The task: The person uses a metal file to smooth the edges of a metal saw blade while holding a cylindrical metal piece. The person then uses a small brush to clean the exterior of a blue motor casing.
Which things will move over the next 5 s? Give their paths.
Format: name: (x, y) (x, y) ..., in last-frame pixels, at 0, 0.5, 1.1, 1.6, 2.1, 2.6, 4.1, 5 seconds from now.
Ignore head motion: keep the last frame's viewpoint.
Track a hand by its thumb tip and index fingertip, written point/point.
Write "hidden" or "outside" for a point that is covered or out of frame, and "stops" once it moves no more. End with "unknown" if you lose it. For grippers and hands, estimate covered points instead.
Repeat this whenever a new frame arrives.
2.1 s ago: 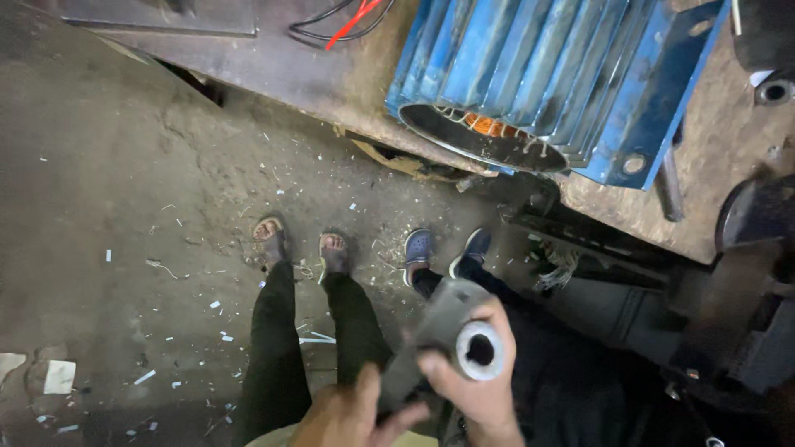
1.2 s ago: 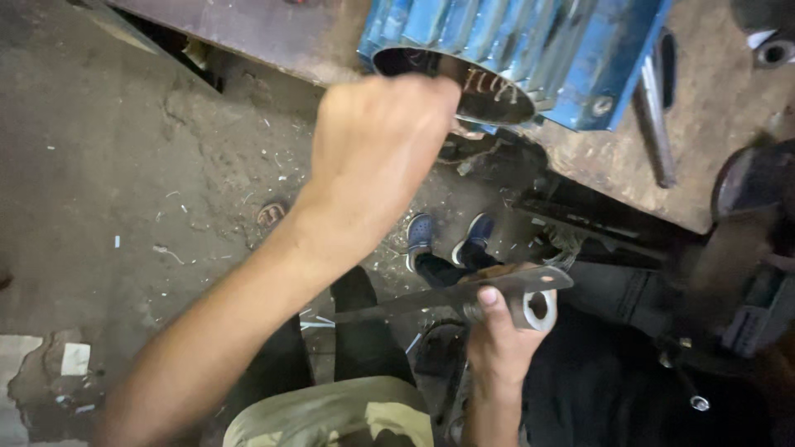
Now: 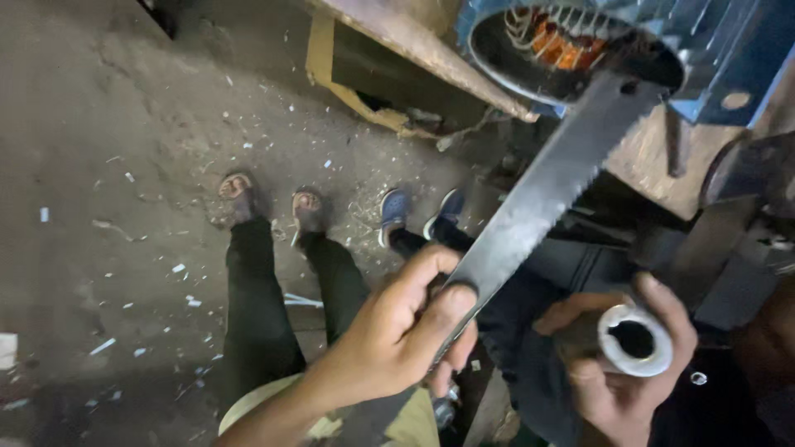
steel hacksaw blade: (515, 230) (459, 243) (445, 240) (437, 265) (446, 282) (446, 293) (433, 273) (467, 253)
hollow steel cylinder: (615, 338) (602, 302) (686, 217) (593, 193) (644, 209) (653, 208) (591, 258) (639, 232)
left hand: (461, 303)/(469, 300) (440, 257)/(464, 260) (440, 205)/(471, 221) (440, 220)/(468, 227) (451, 226)/(480, 238) (457, 226)/(482, 242) (439, 263)/(468, 239) (466, 243)/(492, 224)
right hand: (572, 365)/(651, 287) (562, 317)/(660, 281) (600, 242)/(721, 202) (591, 222)/(707, 172) (609, 231)/(729, 177) (618, 239)/(752, 185) (569, 284)/(662, 223) (612, 251)/(721, 210)

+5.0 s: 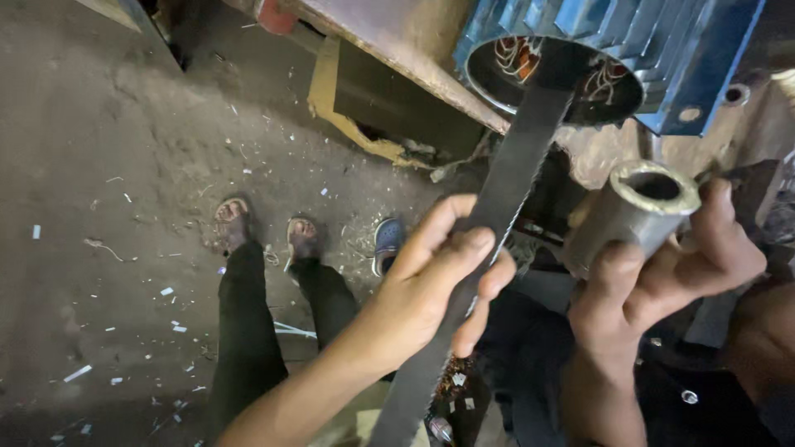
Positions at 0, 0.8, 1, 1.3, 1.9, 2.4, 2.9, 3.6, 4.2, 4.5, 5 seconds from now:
steel hacksaw blade: (478, 242) (463, 245) (365, 340) (290, 341) (312, 325) (471, 225) (496, 198) (503, 189) (492, 187) (474, 208) (458, 217)
hollow steel cylinder: (627, 223) (564, 204) (519, 210) (487, 120) (492, 112) (559, 216) (593, 201) (603, 191) (568, 160) (576, 179) (668, 214)
left hand: (479, 232)/(500, 218) (448, 307)/(454, 282) (360, 365)/(354, 337) (289, 365)/(280, 344) (312, 348)/(313, 327) (456, 278)/(464, 258) (498, 207)/(500, 192) (508, 204)/(511, 184) (494, 191)/(506, 184) (467, 213)/(481, 204) (464, 203)/(478, 193)
right hand: (606, 241)/(694, 203) (571, 226)/(613, 160) (512, 213)/(558, 123) (480, 140)/(555, 34) (482, 135)/(535, 73) (548, 235)/(598, 217) (589, 214)/(632, 201) (599, 204)/(643, 191) (620, 218)/(635, 171) (611, 219)/(644, 178) (651, 193)/(685, 139)

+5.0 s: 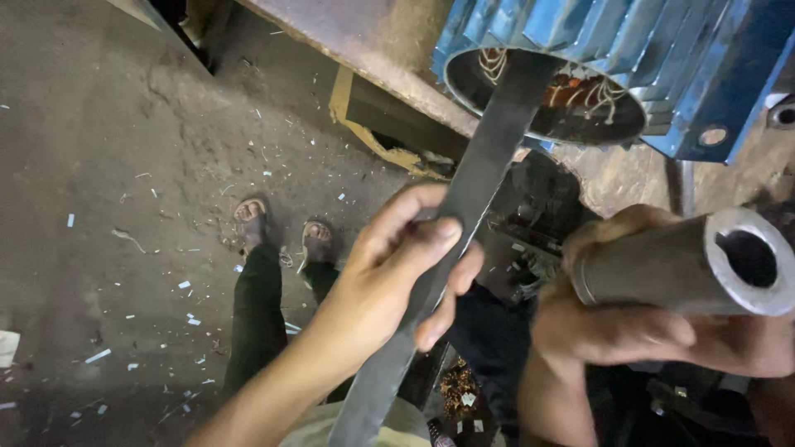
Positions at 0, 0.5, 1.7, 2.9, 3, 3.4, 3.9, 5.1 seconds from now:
steel hacksaw blade: (442, 242) (490, 242) (494, 231) (497, 230) (496, 232) (489, 229) (499, 232) (421, 281)
hollow steel cylinder: (683, 264) (628, 226) (582, 204) (586, 212) (668, 256) (582, 201) (609, 232) (584, 246)
left hand: (447, 228)/(469, 217) (477, 278)/(492, 254) (495, 258)/(506, 234) (490, 267)/(500, 238) (490, 271)/(499, 243) (492, 259)/(502, 236) (487, 286)/(494, 258) (417, 339)/(409, 312)
right hand: (661, 239)/(715, 174) (653, 270)/(664, 219) (605, 245)/(645, 197) (622, 259)/(662, 211) (638, 261)/(678, 213) (613, 257)/(656, 205) (610, 268)/(642, 220) (576, 274)/(591, 209)

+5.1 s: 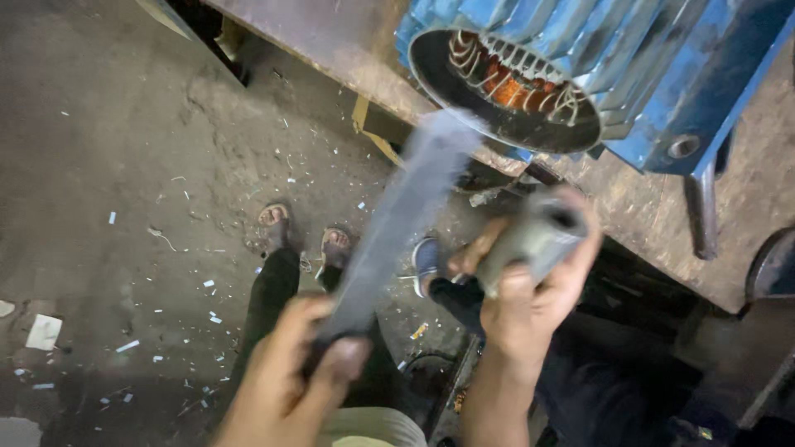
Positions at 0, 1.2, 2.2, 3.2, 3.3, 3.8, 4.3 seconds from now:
steel hacksaw blade: (366, 279) (327, 60) (323, 310) (428, 212) (429, 206) (417, 196) (423, 202)
hollow steel cylinder: (532, 246) (429, 104) (440, 259) (552, 243) (541, 240) (569, 228) (584, 227)
left hand: (354, 340)/(353, 312) (399, 34)/outside (314, 336)/(326, 323) (418, 244)/(438, 247) (420, 242)/(440, 242) (416, 208)/(445, 214) (423, 208)/(449, 222)
right hand: (511, 277)/(549, 205) (395, 113)/(477, 30) (416, 277)/(466, 237) (555, 255)/(665, 216) (545, 259)/(639, 213) (558, 243)/(619, 232) (564, 230)/(614, 214)

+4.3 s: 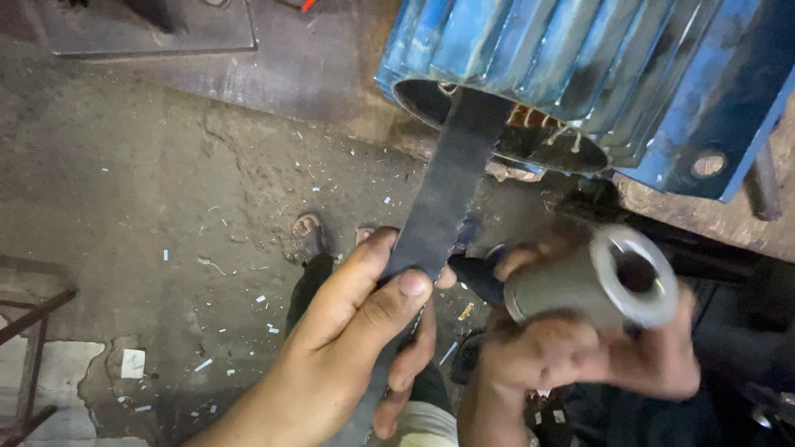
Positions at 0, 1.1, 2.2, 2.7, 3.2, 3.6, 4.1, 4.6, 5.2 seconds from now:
steel hacksaw blade: (416, 261) (394, 260) (351, 119) (278, 130) (298, 268) (310, 347) (377, 334) (383, 298) (375, 282)
hollow steel cylinder: (590, 283) (490, 240) (749, 175) (775, 190) (705, 150) (708, 227) (631, 206) (606, 226) (621, 225)
blue finned motor casing: (578, 81) (578, 81) (583, 62) (628, 47) (535, 60) (541, 84) (464, 99) (461, 93) (469, 70)
left hand: (414, 274)/(449, 273) (392, 291)/(394, 299) (401, 121)/(324, 7) (416, 43)/outside outside (298, 370)/(315, 358) (367, 359)/(382, 355) (383, 293)/(411, 257) (376, 286)/(402, 254)
right hand: (563, 297)/(626, 258) (572, 257)/(588, 185) (714, 148)/(790, 114) (742, 113)/outside (554, 196)/(779, 159) (525, 248)/(597, 206) (505, 273)/(505, 230) (502, 271)/(480, 223) (496, 374)/(511, 187)

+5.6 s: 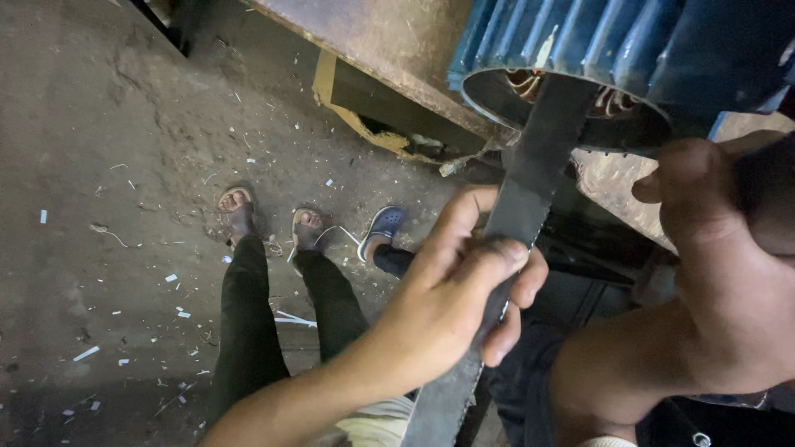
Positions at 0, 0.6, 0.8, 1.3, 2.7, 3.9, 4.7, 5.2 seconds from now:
steel hacksaw blade: (507, 248) (493, 251) (490, 252) (481, 255) (506, 254) (480, 330) (600, 224) (595, 215)
hollow steel cylinder: (768, 192) (712, 317) (621, 297) (635, 285) (651, 218) (581, 285) (690, 220) (675, 217)
blue finned motor casing: (615, 62) (622, 65) (622, 65) (622, 65) (622, 65) (622, 65) (636, 52) (630, 60)
left hand: (515, 248)/(528, 217) (499, 236)/(523, 211) (498, 236)/(522, 210) (485, 243)/(511, 214) (507, 249)/(527, 221) (466, 363)/(476, 327) (519, 134)/(549, 84) (534, 142)/(531, 128)
right hand: (642, 203)/(671, 173) (640, 286)/(681, 231) (599, 326)/(670, 234) (548, 253)/(613, 195) (647, 231)/(724, 149) (538, 293)/(565, 230) (631, 208)/(723, 124) (617, 198)/(718, 124)

